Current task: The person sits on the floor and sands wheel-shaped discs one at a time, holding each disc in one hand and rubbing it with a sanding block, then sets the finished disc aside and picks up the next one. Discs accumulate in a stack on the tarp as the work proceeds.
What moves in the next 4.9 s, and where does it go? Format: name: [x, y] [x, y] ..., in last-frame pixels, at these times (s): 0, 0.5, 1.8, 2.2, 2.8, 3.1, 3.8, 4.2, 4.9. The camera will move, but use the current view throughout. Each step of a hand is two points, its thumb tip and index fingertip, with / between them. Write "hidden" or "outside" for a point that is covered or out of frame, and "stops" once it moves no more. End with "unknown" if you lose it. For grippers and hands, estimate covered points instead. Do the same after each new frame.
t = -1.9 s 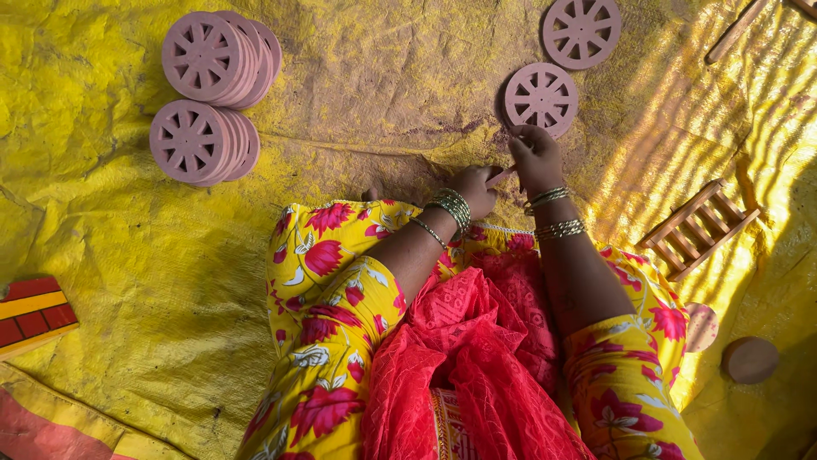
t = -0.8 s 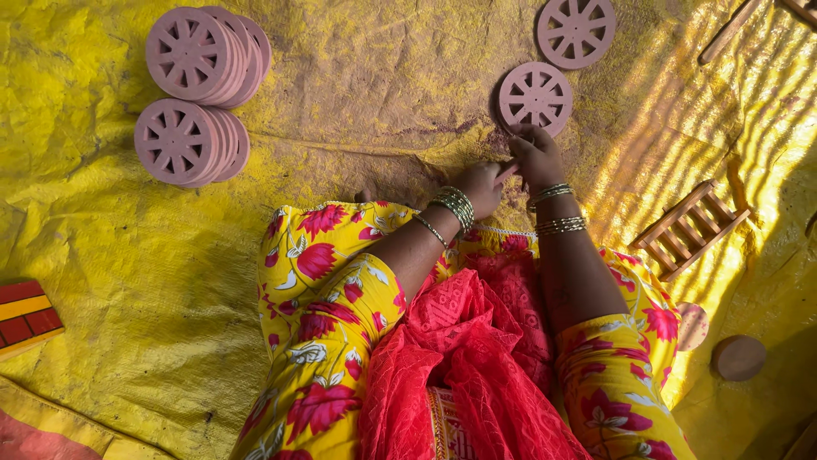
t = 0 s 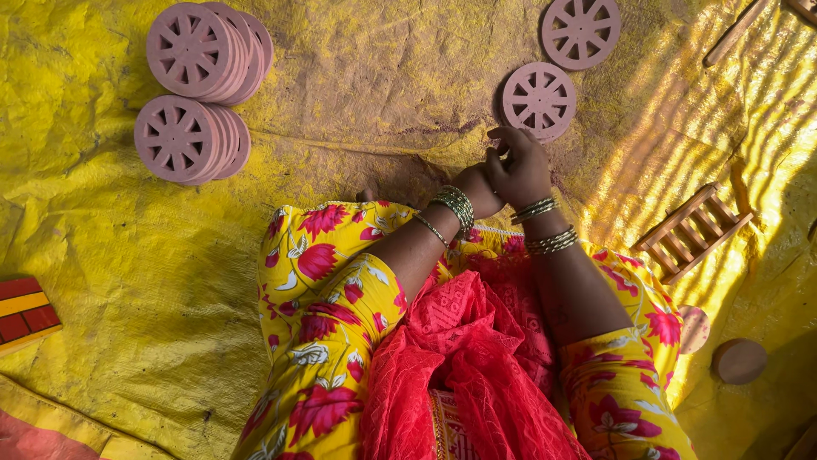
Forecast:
pink spoked wheel disc: [508, 173] [508, 174] [504, 177] [496, 175] [495, 177] [490, 176] [495, 179] [498, 181] hidden
left hand: [506, 193]/[510, 175] [500, 189]/[509, 171] [489, 187]/[509, 165] [486, 193]/[498, 180] [484, 194]/[500, 177] [482, 191]/[494, 176] [479, 204]/[487, 194] [487, 196]/[505, 171] [486, 203]/[502, 185]
right hand: [494, 155]/[496, 138] [516, 136]/[519, 124] [508, 142]/[499, 131] [507, 147]/[498, 138] [507, 148]/[500, 140] [503, 143]/[500, 134] [493, 162]/[500, 150] [506, 141]/[503, 134] [496, 158]/[495, 147]

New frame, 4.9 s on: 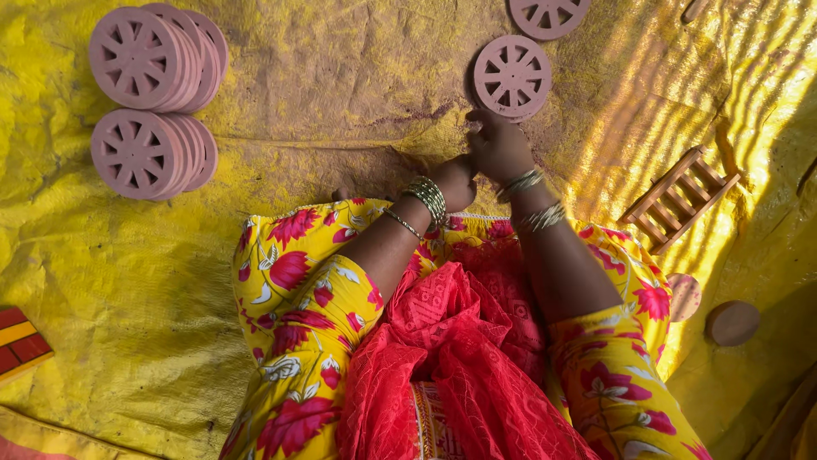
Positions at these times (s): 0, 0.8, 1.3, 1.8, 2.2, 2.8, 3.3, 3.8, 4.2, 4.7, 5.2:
pink spoked wheel disc: hidden hidden hidden hidden [479, 157] [482, 174] [488, 171] [491, 166] [471, 161] [466, 159] [460, 156]
left hand: [470, 185]/[485, 166] [476, 179]/[485, 159] [481, 182]/[489, 168] [472, 183]/[482, 168] [470, 182]/[486, 148] [468, 194]/[485, 172] [469, 190]/[494, 159] [470, 184]/[493, 150] [469, 178]/[481, 156] [472, 171]/[480, 150] [460, 151]/[468, 123]
right hand: [475, 139]/[474, 127] [478, 128]/[473, 118] [465, 142]/[462, 127] [467, 138]/[464, 129] [480, 122]/[471, 112] [477, 132]/[477, 122] [487, 119]/[486, 117] [485, 123]/[480, 114] [474, 126]/[472, 118] [461, 118]/[456, 109] [514, 84]/[507, 84]

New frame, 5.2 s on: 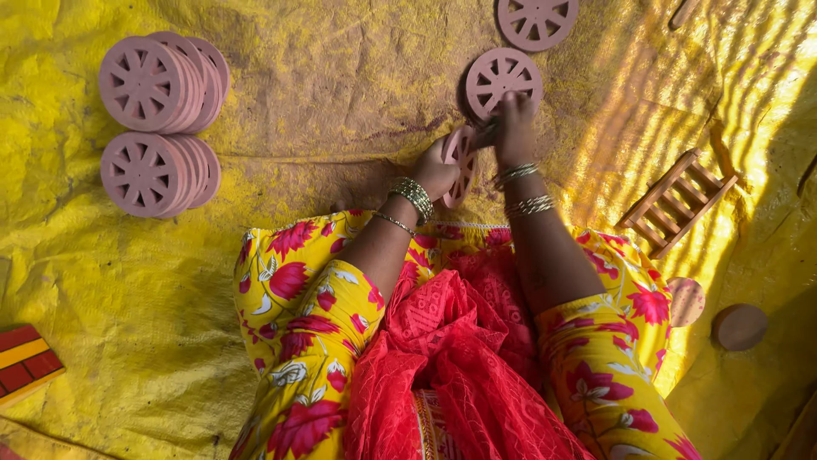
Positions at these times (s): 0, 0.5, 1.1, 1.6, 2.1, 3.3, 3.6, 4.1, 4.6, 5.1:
pink spoked wheel disc: [458, 166] [455, 152] [465, 152] [463, 155] [458, 149] [453, 145] [456, 141] [454, 140] [454, 140] [448, 136]
dark folded sandpaper: [484, 133] [478, 124] [474, 143] [471, 159] [467, 150] [461, 148] [464, 158] [460, 158] [466, 150] [464, 152]
left hand: [458, 161]/[465, 134] [465, 122]/[465, 102] [461, 112]/[471, 106] [466, 115]/[467, 102] [457, 117]/[462, 106] [450, 111]/[453, 98] [454, 111]/[457, 97] [449, 109]/[452, 95] [460, 114]/[454, 99] [457, 110]/[454, 103]
right hand: [507, 95]/[502, 95] [477, 122]/[502, 100] [477, 178]/[473, 159] [470, 157]/[468, 143] [467, 152]/[467, 134] [461, 150]/[454, 137] [460, 159]/[457, 149] [458, 158]/[456, 153] [458, 149]/[457, 143] [456, 148]/[456, 144]

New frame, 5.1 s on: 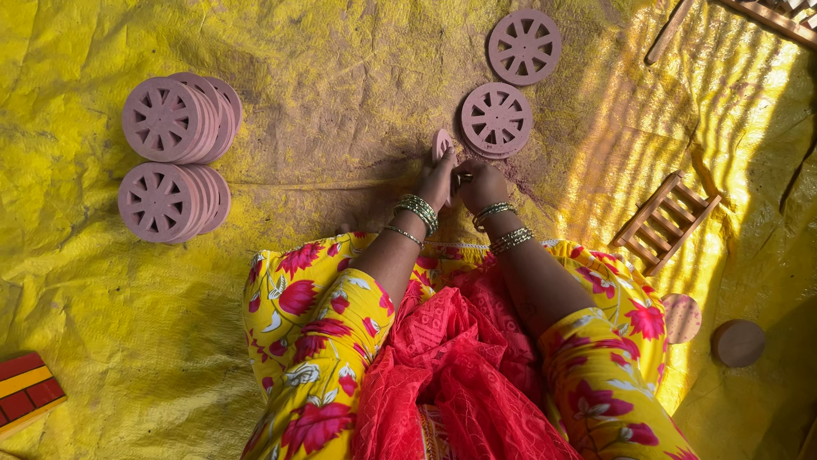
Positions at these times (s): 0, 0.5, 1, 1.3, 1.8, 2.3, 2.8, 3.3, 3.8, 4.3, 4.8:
dark folded sandpaper: [461, 178] [455, 182] [444, 188] [473, 176] [477, 165] [471, 158] [466, 157] [457, 159] [473, 153] stops
left hand: [453, 139]/[450, 133] [449, 135]/[448, 132] [440, 129]/[454, 129] [459, 137]/[469, 137] [432, 137]/[464, 145] [433, 135]/[462, 140] [441, 128]/[457, 128] [429, 136]/[458, 142] [439, 136]/[462, 137] [443, 135]/[467, 130] [439, 136]/[466, 143]
right hand: [454, 174]/[454, 170] [455, 181]/[451, 175] [443, 194]/[439, 184] [468, 173]/[472, 167] [473, 164]/[472, 152] [467, 157]/[473, 144] [449, 161]/[461, 149] [443, 164]/[455, 151] [463, 156]/[472, 145] [462, 156]/[464, 150] [460, 150]/[462, 143]

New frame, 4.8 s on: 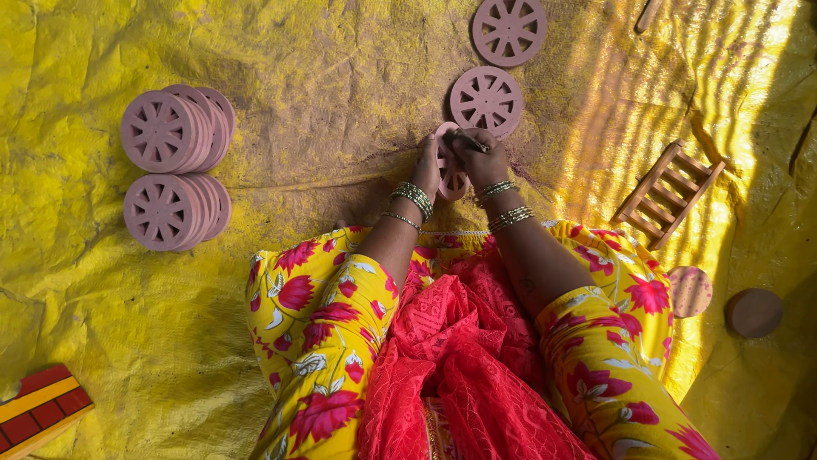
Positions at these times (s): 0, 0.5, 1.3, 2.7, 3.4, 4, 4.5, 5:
dark folded sandpaper: [465, 142] [464, 135] [474, 139] [461, 137] [461, 137] [465, 139] [467, 135] [495, 119]
left hand: [431, 126]/[460, 131] [438, 127]/[456, 122] [441, 130]/[460, 126] [437, 124]/[444, 140] [432, 129]/[442, 147] [440, 131]/[447, 141] [439, 129]/[445, 143] [445, 138]/[447, 140]
right hand: [453, 138]/[455, 131] [454, 141]/[458, 125] [463, 141]/[477, 127] [446, 142]/[458, 129] [448, 139]/[464, 129] [448, 147]/[460, 136] [449, 134]/[464, 129] [476, 115]/[481, 117]

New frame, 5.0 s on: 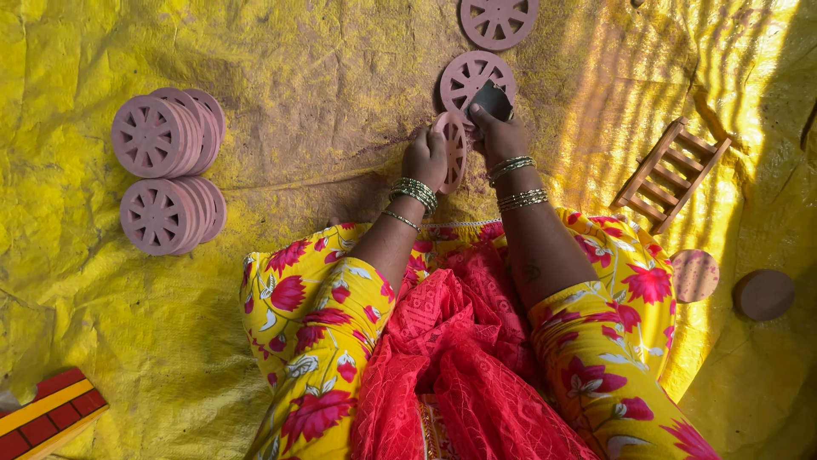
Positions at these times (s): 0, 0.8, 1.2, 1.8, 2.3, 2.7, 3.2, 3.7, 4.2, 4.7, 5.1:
pink spoked wheel disc: [451, 152] [447, 159] [450, 157] [444, 162] [446, 163] [443, 167] [445, 164] [442, 164] [442, 163] [444, 157] [445, 155]
dark folded sandpaper: [489, 105] [479, 119] [468, 120] [453, 141] [463, 143] [449, 148] [468, 138] [461, 139] [461, 138] [465, 133] [470, 131]
left hand: [438, 128]/[441, 129] [431, 128]/[430, 131] [436, 128]/[434, 129] [435, 132]/[430, 128] [435, 133]/[432, 125] [433, 132]/[431, 125] [431, 130]/[427, 126] [429, 130]/[426, 125] [427, 128]/[422, 125] [430, 127]/[426, 119] [433, 126]/[427, 117]
right hand: [469, 103]/[475, 104] [460, 126]/[481, 117] [451, 125]/[467, 116] [446, 143]/[460, 139] [456, 143]/[472, 140] [444, 160]/[456, 147] [453, 142]/[466, 125] [445, 151]/[456, 128] [447, 139]/[464, 122] [452, 137]/[468, 122] [456, 136]/[468, 120]

